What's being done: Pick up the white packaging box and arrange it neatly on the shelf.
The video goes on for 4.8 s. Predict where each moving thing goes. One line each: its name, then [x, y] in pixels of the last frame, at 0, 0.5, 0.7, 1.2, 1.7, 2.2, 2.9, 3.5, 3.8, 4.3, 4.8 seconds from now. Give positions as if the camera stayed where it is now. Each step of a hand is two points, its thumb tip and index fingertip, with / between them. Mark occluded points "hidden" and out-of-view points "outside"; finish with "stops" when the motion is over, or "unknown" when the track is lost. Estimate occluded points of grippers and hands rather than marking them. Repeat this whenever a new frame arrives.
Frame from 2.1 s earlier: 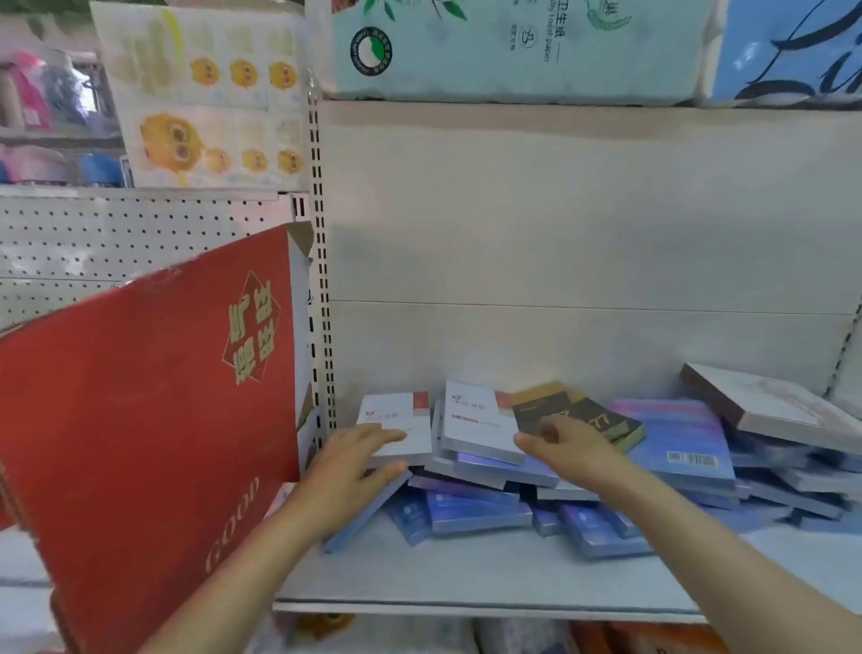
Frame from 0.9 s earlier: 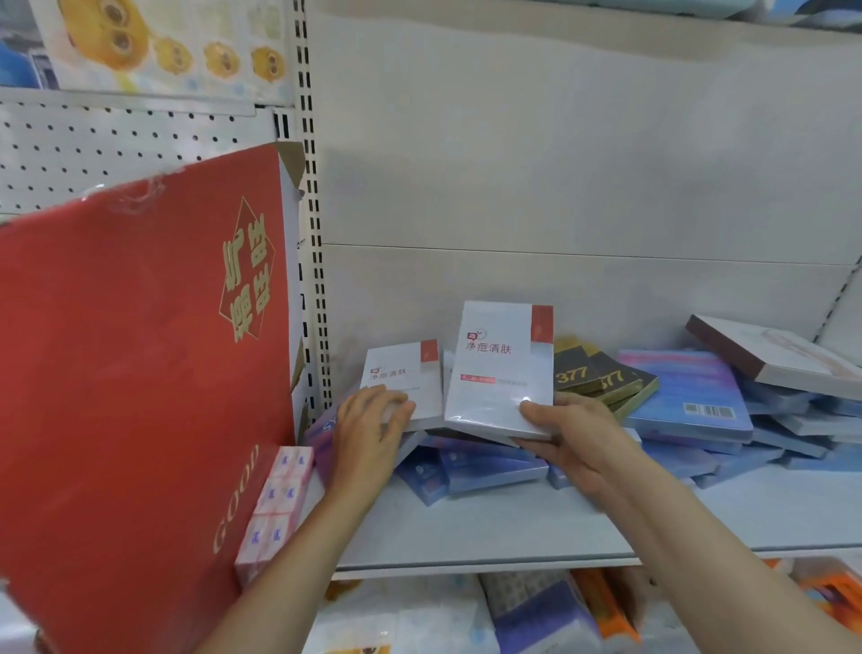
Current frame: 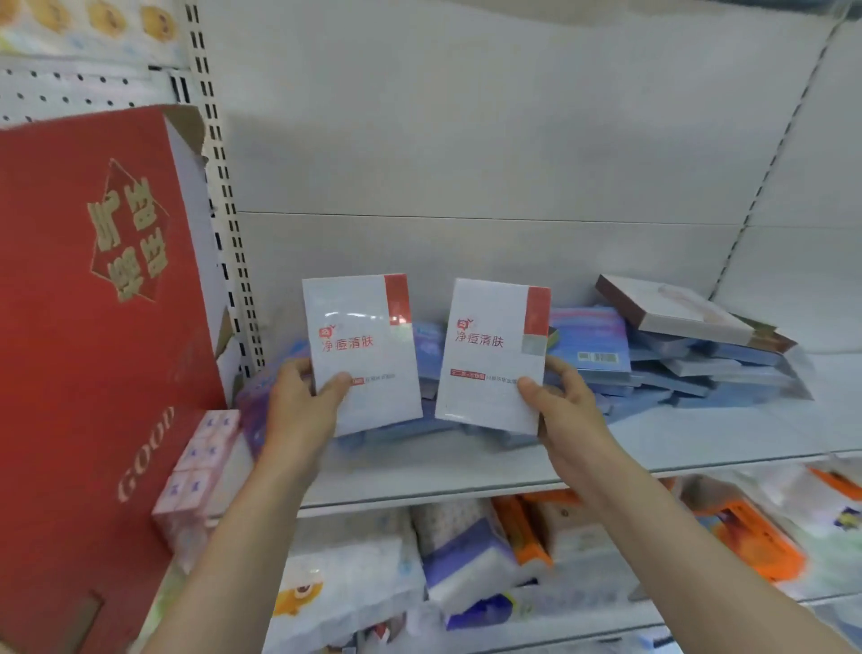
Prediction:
white box with red corner: [493, 355] outside outside outside [857, 332] [805, 326] [811, 305] [816, 287] [816, 287] [816, 287] hidden
white box with red corner: [362, 352] [739, 388] [849, 390] [856, 331] [853, 312] outside outside [836, 328] [834, 328] [843, 327] outside
left hand: [343, 371]/[327, 356] [696, 410]/[681, 391] [804, 402]/[772, 382] [824, 343]/[801, 331] [813, 323]/[790, 313] [834, 323]/[814, 315] [829, 339]/[803, 328] [815, 353]/[773, 348] [809, 354]/[768, 348] [821, 344]/[783, 336] [819, 330]/[790, 295]
right hand: [518, 380]/[530, 360] outside outside outside outside [822, 329]/[816, 322] outside [832, 323]/[831, 310] [822, 328]/[817, 317] [833, 324]/[828, 317] [860, 305]/[835, 271]

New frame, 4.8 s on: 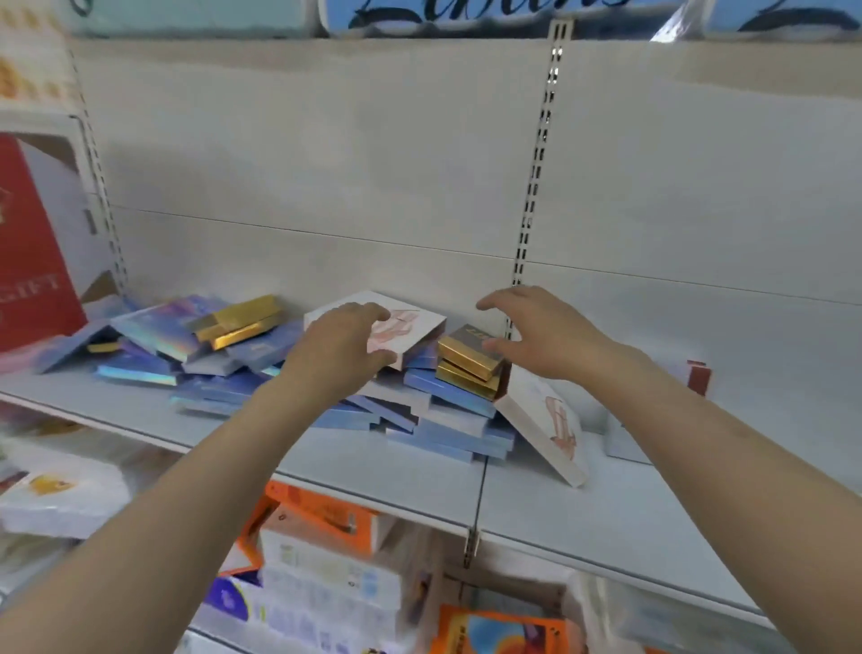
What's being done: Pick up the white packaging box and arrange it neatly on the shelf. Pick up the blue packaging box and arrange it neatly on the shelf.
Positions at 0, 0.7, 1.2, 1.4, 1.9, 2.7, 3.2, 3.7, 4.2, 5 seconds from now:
blue holographic SYRINX box: [168, 328] [168, 328] [168, 328] [169, 321] [170, 326] [156, 297] [154, 303] [144, 317] [142, 324] [306, 413]
blue holographic SYRINX box: [74, 344] [74, 344] [74, 344] [74, 344] [74, 344] [100, 328] [106, 335] [97, 333] [77, 328] [205, 371]
left hand: [394, 351]/[387, 311] [119, 343]/[116, 311] [133, 314]/[135, 292] [156, 317]/[142, 324] [163, 310]/[155, 316] [85, 309]/[96, 306] [91, 329]/[68, 341] [85, 341]/[79, 330] [49, 332]/[41, 322] [169, 370]/[161, 359]
right hand: [482, 341]/[477, 300] [184, 342]/[189, 310] [176, 308]/[196, 302] [182, 319]/[198, 317] [175, 315]/[199, 309] [164, 293]/[173, 286] [155, 294]/[170, 288] [143, 310]/[159, 304] [135, 313]/[161, 307] [303, 408]/[322, 402]

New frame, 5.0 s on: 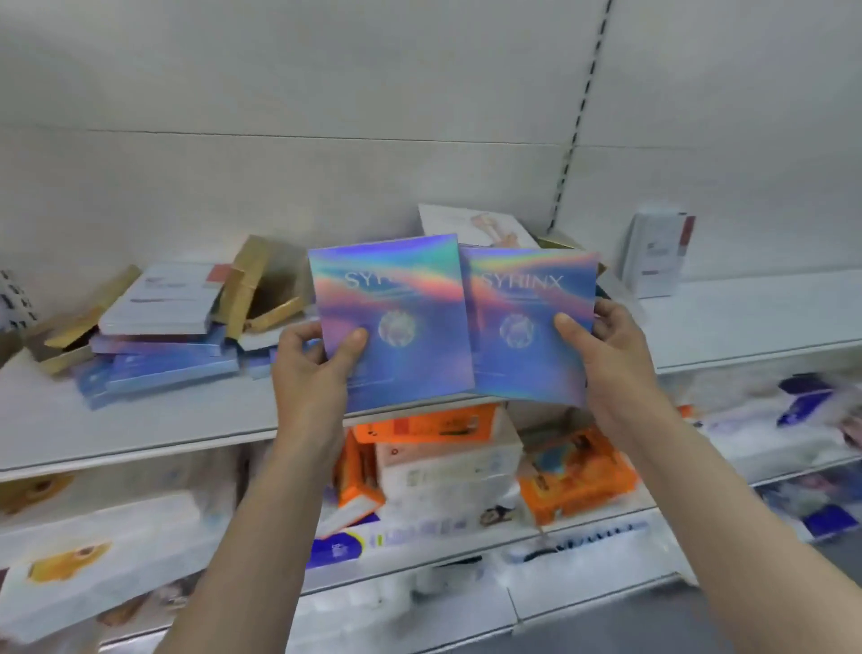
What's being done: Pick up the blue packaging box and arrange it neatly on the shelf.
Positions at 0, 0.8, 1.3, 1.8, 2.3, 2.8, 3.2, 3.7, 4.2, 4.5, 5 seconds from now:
blue holographic SYRINX box: [527, 326] [772, 275] [742, 257] [684, 257] [695, 238] [706, 217] [706, 217] [706, 217] hidden hidden hidden
blue holographic SYRINX box: [392, 322] [679, 258] [665, 244] [675, 260] [729, 234] [705, 259] [697, 261] [699, 259] [774, 246] [774, 246] hidden
left hand: [360, 332]/[335, 325] [661, 258]/[640, 253] [656, 246]/[637, 242] [677, 261]/[660, 260] [723, 233]/[706, 225] [677, 248]/[666, 214] [676, 248]/[664, 214] [681, 246]/[666, 212] [738, 239]/[710, 214] [746, 280]/[718, 250] [601, 478]/[556, 449]
right hand: [555, 317]/[569, 306] [805, 268]/[814, 263] [773, 248]/[775, 245] [712, 250]/[714, 244] [747, 223]/[736, 224] [734, 243]/[734, 239] [713, 250]/[722, 238] [709, 254]/[718, 236] [767, 219]/[748, 197] [771, 264]/[746, 234] [640, 426]/[597, 385]

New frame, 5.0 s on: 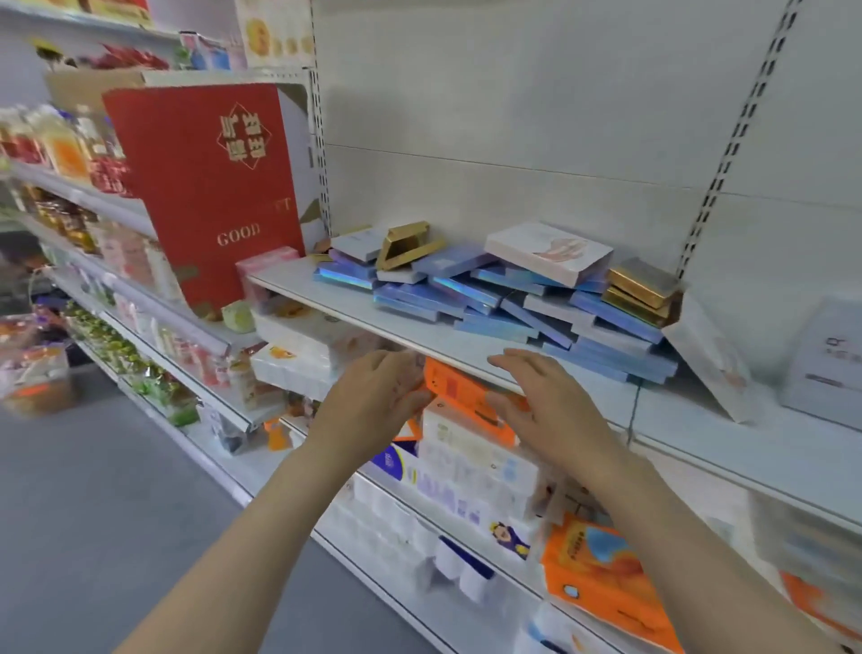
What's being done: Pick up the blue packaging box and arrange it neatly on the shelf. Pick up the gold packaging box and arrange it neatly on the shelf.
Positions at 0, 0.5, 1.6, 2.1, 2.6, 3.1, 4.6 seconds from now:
gold and black 377 box: [404, 237] [404, 237] [405, 227] [443, 203] [445, 210] [438, 203] [630, 323]
gold and black 377 box: hidden hidden [386, 239] [395, 232] [407, 242] [409, 233] [539, 292]
left hand: [423, 391]/[414, 361] [355, 272]/[350, 256] [384, 230]/[401, 230] [393, 243]/[411, 235] [410, 237]/[416, 237] [407, 234]/[402, 230] [529, 301]/[528, 283]
right hand: [487, 389]/[487, 352] [386, 273]/[395, 259] [389, 231]/[424, 233] [442, 211]/[460, 200] [446, 219]/[461, 209] [437, 216]/[452, 205] [641, 353]/[663, 340]

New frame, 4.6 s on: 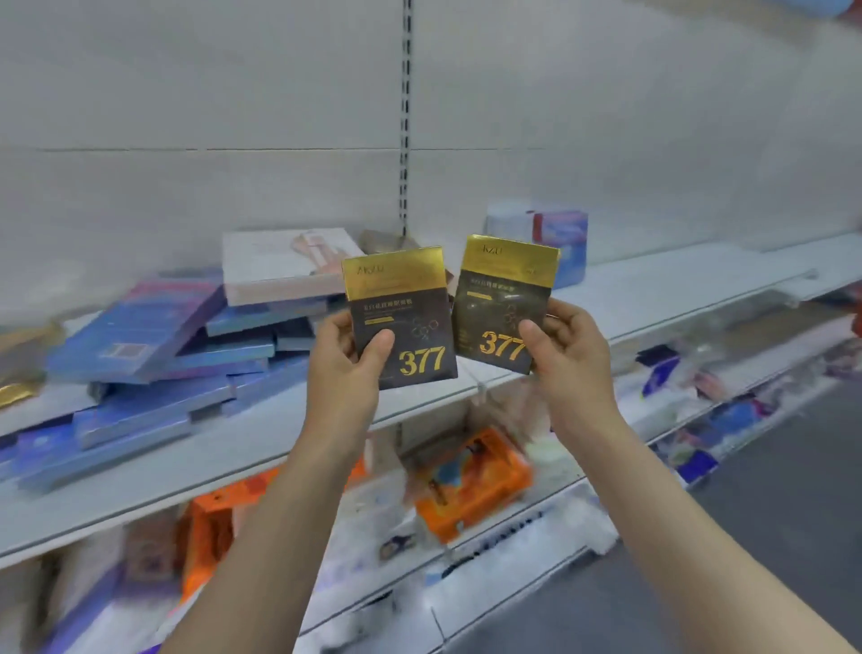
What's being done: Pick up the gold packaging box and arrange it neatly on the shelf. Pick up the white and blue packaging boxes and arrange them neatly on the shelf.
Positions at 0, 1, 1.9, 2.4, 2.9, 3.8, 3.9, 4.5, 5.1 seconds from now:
gold and black 377 box: [502, 303] [646, 236] [589, 221] [589, 221] [589, 221] [589, 221] [589, 221] [589, 221] hidden
gold and black 377 box: [400, 317] [592, 241] [593, 249] [607, 239] [588, 248] [597, 246] [605, 245] [605, 245] hidden
left hand: [384, 331]/[372, 311] [586, 248]/[576, 239] [599, 251]/[588, 244] [588, 238]/[575, 209] [574, 246]/[562, 212] [588, 239]/[572, 205] [600, 235]/[578, 204] [589, 271]/[559, 235] [353, 468]/[288, 423]
right hand: [524, 324]/[536, 305] [658, 244]/[658, 236] [610, 231]/[610, 227] [613, 239]/[613, 233] [593, 245]/[599, 236] [604, 234]/[607, 222] [613, 221]/[610, 208] [609, 253]/[585, 226] [391, 429]/[347, 379]

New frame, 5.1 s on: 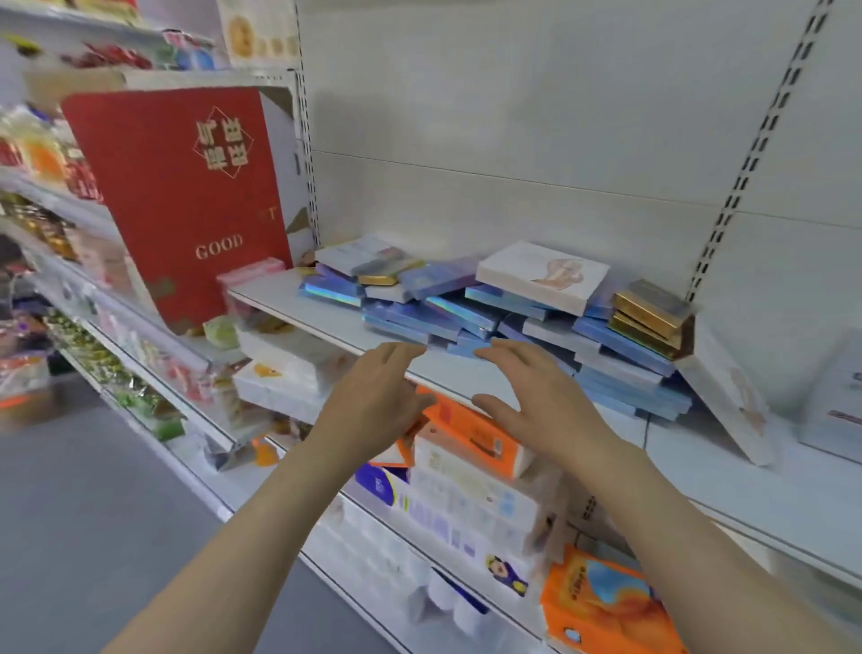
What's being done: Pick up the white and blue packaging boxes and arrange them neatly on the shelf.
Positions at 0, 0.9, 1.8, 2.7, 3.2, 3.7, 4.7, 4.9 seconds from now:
blue holographic SYRINX box: [439, 276] [411, 275] [376, 233] [399, 237] [402, 251] [483, 283] outside outside
white box with red corner: [358, 255] [358, 255] [358, 255] [344, 259] [338, 248] [399, 249] [861, 392] outside
left hand: [432, 391]/[423, 341] [386, 255]/[388, 256] [361, 206]/[380, 216] [330, 246]/[331, 235] [314, 242]/[311, 233] [365, 251]/[370, 243] [845, 396]/[829, 377] outside/[846, 380]
right hand: [473, 394]/[474, 344] [392, 251]/[402, 269] [398, 207]/[392, 213] [398, 232]/[407, 228] [394, 243]/[403, 237] [475, 279]/[492, 271] outside outside

